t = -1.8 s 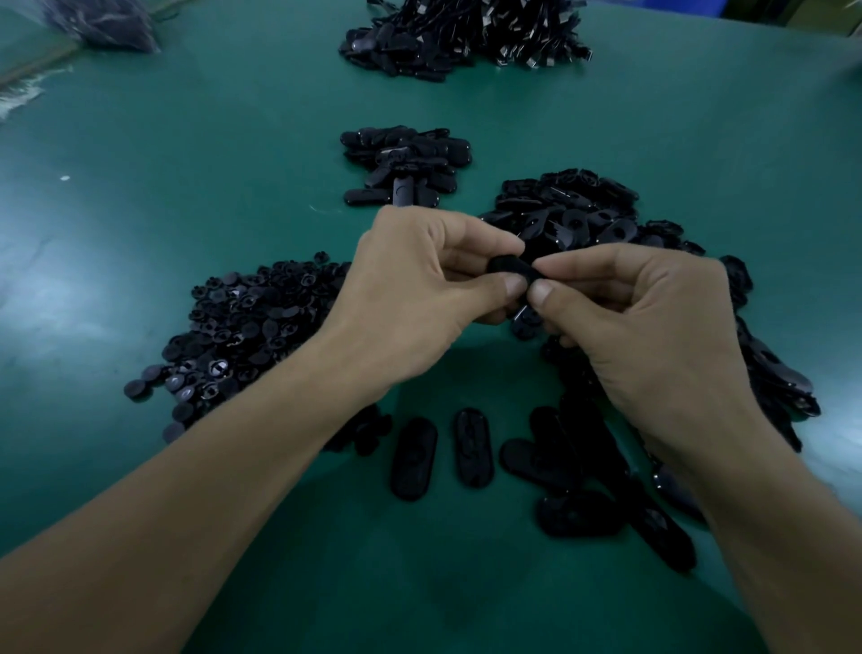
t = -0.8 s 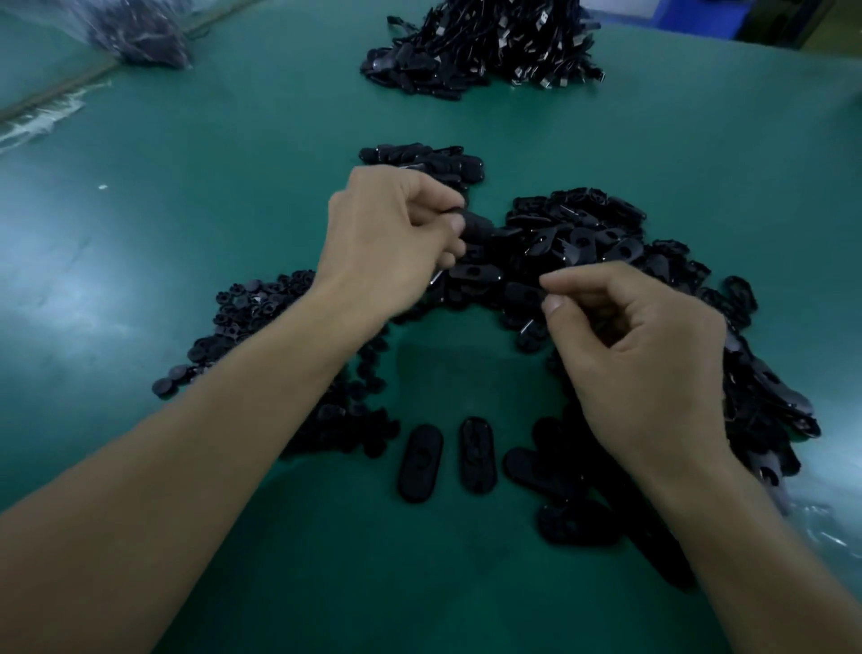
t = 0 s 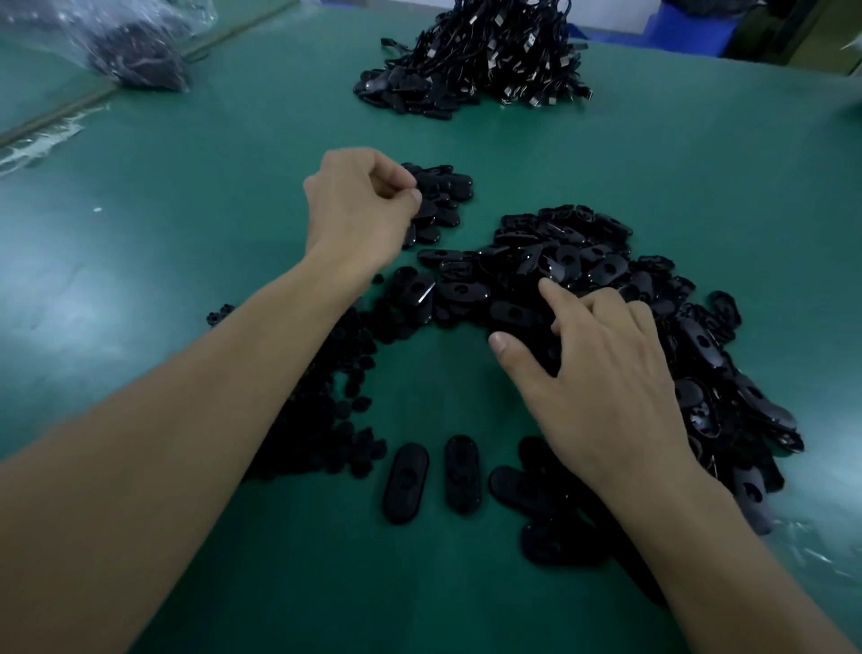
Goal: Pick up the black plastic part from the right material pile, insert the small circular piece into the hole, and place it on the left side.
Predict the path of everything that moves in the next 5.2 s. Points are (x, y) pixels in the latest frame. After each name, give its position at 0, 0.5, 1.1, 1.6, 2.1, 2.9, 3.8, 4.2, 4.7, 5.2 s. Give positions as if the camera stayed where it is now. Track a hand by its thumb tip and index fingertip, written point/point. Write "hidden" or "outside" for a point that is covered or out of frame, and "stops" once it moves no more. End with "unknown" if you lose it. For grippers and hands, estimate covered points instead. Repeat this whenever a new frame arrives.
black oval plastic shell: (517, 314) (514, 316) (513, 317) (520, 286) (408, 193) (427, 225) (482, 282) (495, 293) (503, 309) (508, 298)
small round black button: hidden hidden hidden hidden hidden (457, 376) (514, 308) (522, 302) (514, 306) hidden
left hand: (413, 188)/(413, 185) (440, 254)/(439, 251) (497, 336)/(508, 295) (508, 306)/(501, 270) (398, 202)/(406, 210) (442, 231)/(424, 241) (484, 303)/(474, 297) (494, 319)/(493, 307) (511, 335)/(512, 321) (510, 329)/(520, 313)
right hand: (503, 329)/(544, 274) (531, 328)/(538, 302) (529, 328)/(534, 302) (542, 295)/(547, 279) (424, 371)/(411, 330) (457, 370)/(458, 377) (518, 308)/(512, 302) (531, 299)/(512, 298) (523, 296)/(511, 293) (524, 293)/(517, 288)

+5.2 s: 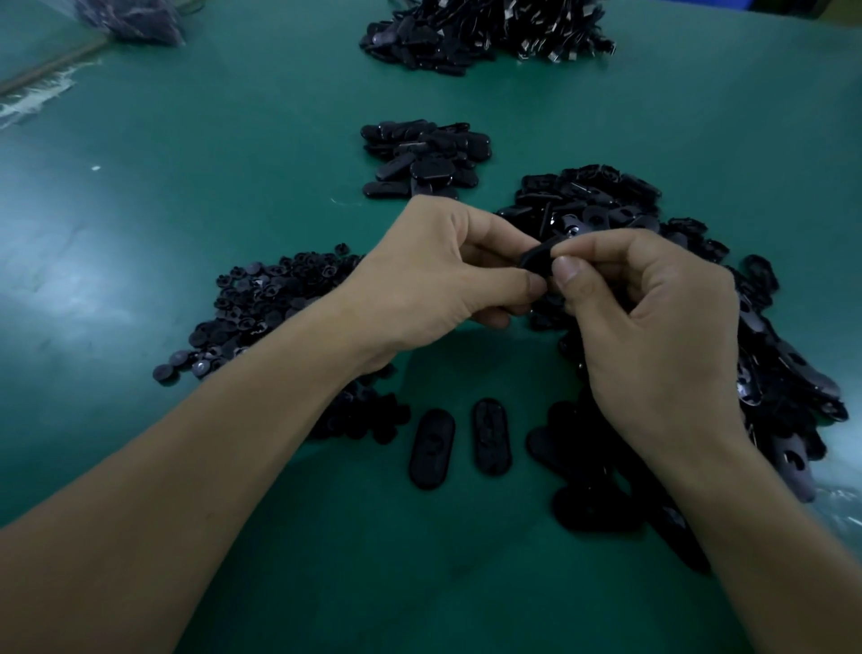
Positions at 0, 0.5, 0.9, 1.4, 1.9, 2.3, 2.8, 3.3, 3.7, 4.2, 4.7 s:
black oval plastic shell: (539, 260) (542, 274) (530, 279) (544, 260) (547, 266) (547, 268) (545, 266) (508, 241) (430, 177) (433, 167) (433, 163)
black oval plastic shell: hidden hidden hidden hidden hidden hidden hidden hidden (538, 306) (535, 300) (573, 256)
left hand: (537, 294)/(549, 276) (536, 291)/(551, 288) (544, 291)/(553, 303) (531, 264)/(532, 266) (534, 274)/(536, 277) (540, 277)/(539, 277) (535, 272)/(536, 274) (502, 244)/(498, 233) (414, 176)/(409, 166) (417, 161)/(409, 154) (501, 214)/(505, 212)
right hand: (555, 255)/(549, 247) (545, 278)/(576, 273) (545, 262)/(555, 265) (551, 267)/(545, 250) (549, 274)/(548, 266) (552, 277)/(553, 279) (557, 271)/(544, 260) (559, 278)/(556, 231) (520, 323)/(526, 276) (541, 299)/(541, 291) (590, 248)/(577, 264)

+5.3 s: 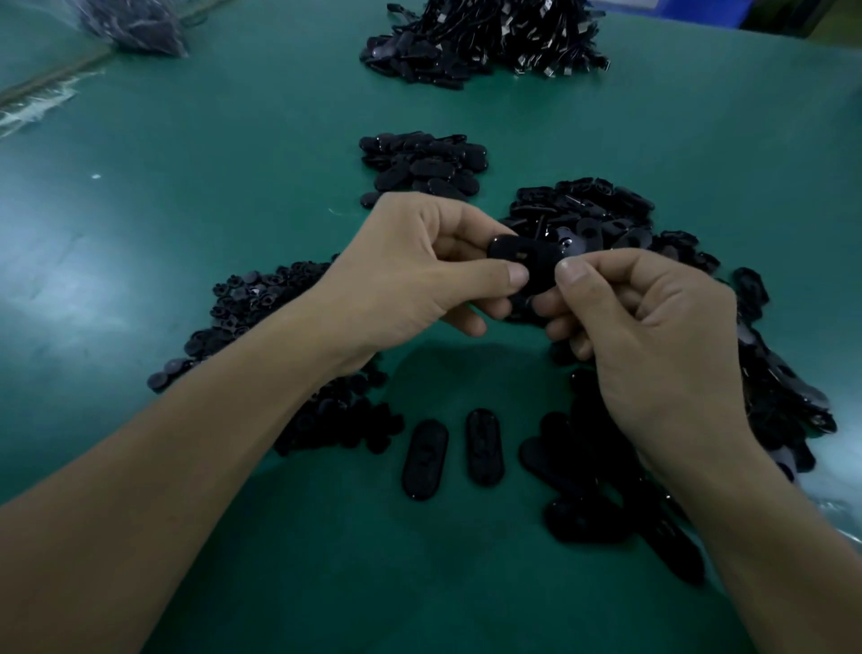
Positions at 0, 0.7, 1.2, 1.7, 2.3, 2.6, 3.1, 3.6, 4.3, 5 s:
black oval plastic shell: (527, 256) (470, 223) (442, 204) (456, 222) (478, 247) (505, 265) (524, 271) (518, 288) (520, 266) (521, 273)
small round black button: hidden hidden (394, 383) (447, 343) (511, 288) (529, 268) hidden hidden hidden hidden
small round black button: hidden hidden (392, 359) (439, 349) stops
left hand: (517, 282)/(514, 269) (475, 217)/(481, 211) (458, 197)/(451, 173) (455, 224)/(448, 207) (475, 260)/(472, 234) (494, 281)/(502, 254) (517, 294)/(524, 262) (508, 307)/(533, 283) (515, 286)/(515, 256) (525, 292)/(523, 267)
right hand: (567, 255)/(554, 272) (487, 293)/(479, 258) (399, 389)/(378, 365) (449, 333)/(453, 348) (526, 288)/(508, 273) (533, 267)/(530, 252) (531, 275)/(569, 278) (524, 296)/(563, 310) (531, 276)/(542, 266) (531, 285)/(542, 286)

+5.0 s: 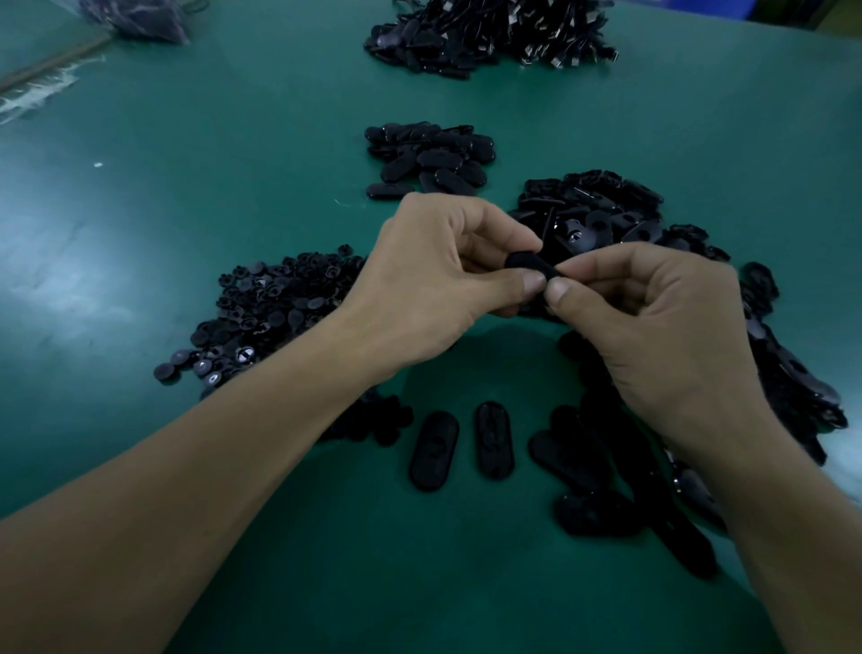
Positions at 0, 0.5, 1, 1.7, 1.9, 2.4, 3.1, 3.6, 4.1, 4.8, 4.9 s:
black oval plastic shell: (533, 267) (532, 272) (493, 221) (419, 171) (421, 172) stops
black oval plastic shell: (488, 258) (488, 258) (488, 258) (488, 258) (488, 258) (492, 260) (504, 202) (515, 244) (531, 261) (548, 264) (550, 267)
small round black button: (446, 342) (446, 342) (446, 342) (446, 342) (446, 342) (446, 342) (445, 352) (505, 301) (562, 263) (561, 269) hidden
left hand: (535, 286)/(534, 261) (532, 287)/(533, 264) (479, 223)/(476, 204) (410, 182)/(408, 165) (427, 185)/(425, 162) (508, 259)/(501, 246) (521, 202)/(506, 206) (508, 261)/(515, 240) (518, 291)/(529, 252) (532, 291)/(549, 253) (536, 294)/(553, 256)
right hand: (542, 279)/(554, 280) (544, 281)/(550, 277) (556, 286)/(550, 250) (530, 318)/(531, 283) (528, 316)/(531, 281) (529, 318)/(534, 283) (449, 360)/(431, 325) (515, 298)/(500, 306) (568, 262)/(566, 249) (571, 258)/(631, 259) (567, 262)/(628, 261)

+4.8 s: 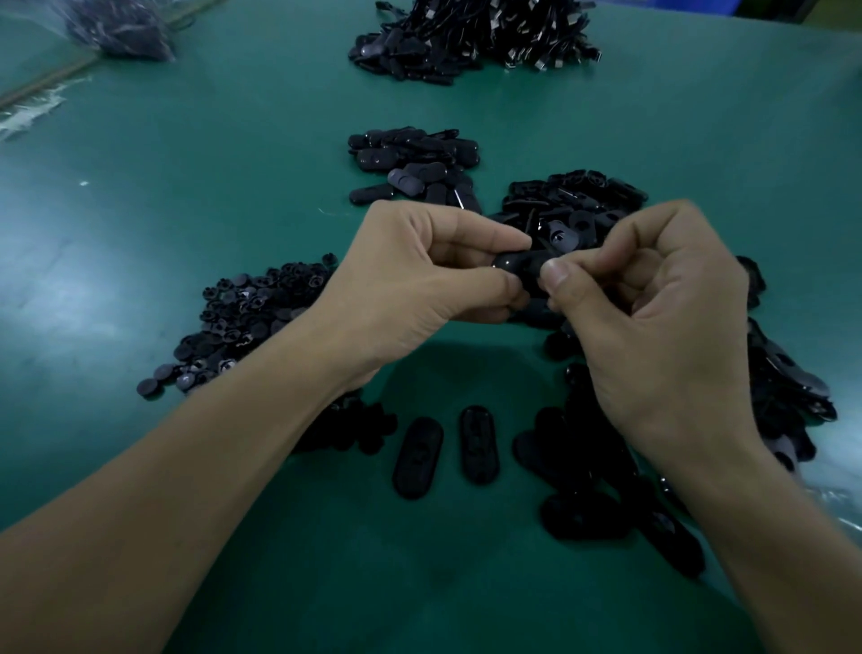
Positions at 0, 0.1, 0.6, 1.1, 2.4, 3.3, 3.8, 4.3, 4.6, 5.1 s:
black oval plastic shell: (525, 266) (528, 269) (525, 284) (527, 281) (514, 273) (514, 276) (516, 280) (515, 277) (516, 270) (529, 263)
left hand: (512, 293)/(526, 255) (516, 296)/(530, 257) (516, 311)/(533, 279) (524, 301)/(539, 267) (515, 294)/(512, 264) (512, 296)/(515, 271) (515, 297)/(521, 274) (514, 294)/(516, 274) (514, 283)/(514, 260) (517, 282)/(521, 254)
right hand: (547, 258)/(603, 258) (544, 262)/(601, 259) (534, 282)/(579, 290) (537, 282)/(590, 299) (527, 282)/(535, 270) (523, 291)/(530, 277) (525, 294)/(536, 291) (530, 290)/(532, 269) (537, 279)/(538, 250) (554, 258)/(550, 251)

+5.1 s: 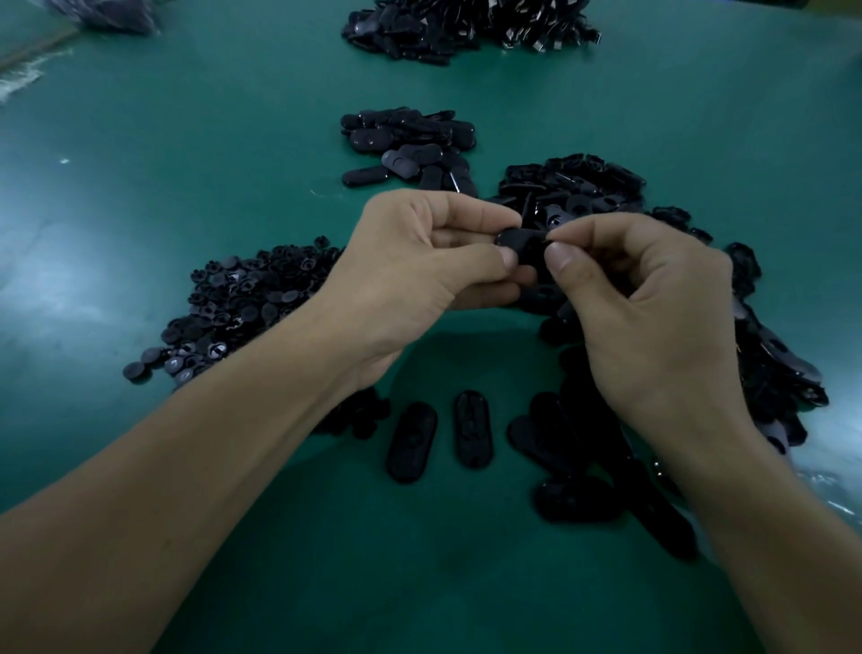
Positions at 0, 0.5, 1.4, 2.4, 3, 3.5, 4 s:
black oval plastic shell: (525, 245) (526, 247) (518, 262) (514, 264) (505, 263) (428, 162) (410, 155)
left hand: (513, 266)/(517, 237) (519, 271)/(524, 244) (523, 281)/(523, 259) (512, 281)/(522, 261) (508, 273)/(511, 259) (412, 170)/(410, 155) (397, 161)/(389, 157)
right hand: (550, 241)/(546, 233) (539, 246)/(545, 236) (529, 266)/(565, 282) (520, 275)/(532, 263) (521, 274)/(517, 254) (523, 293)/(529, 252) (524, 306)/(519, 280)

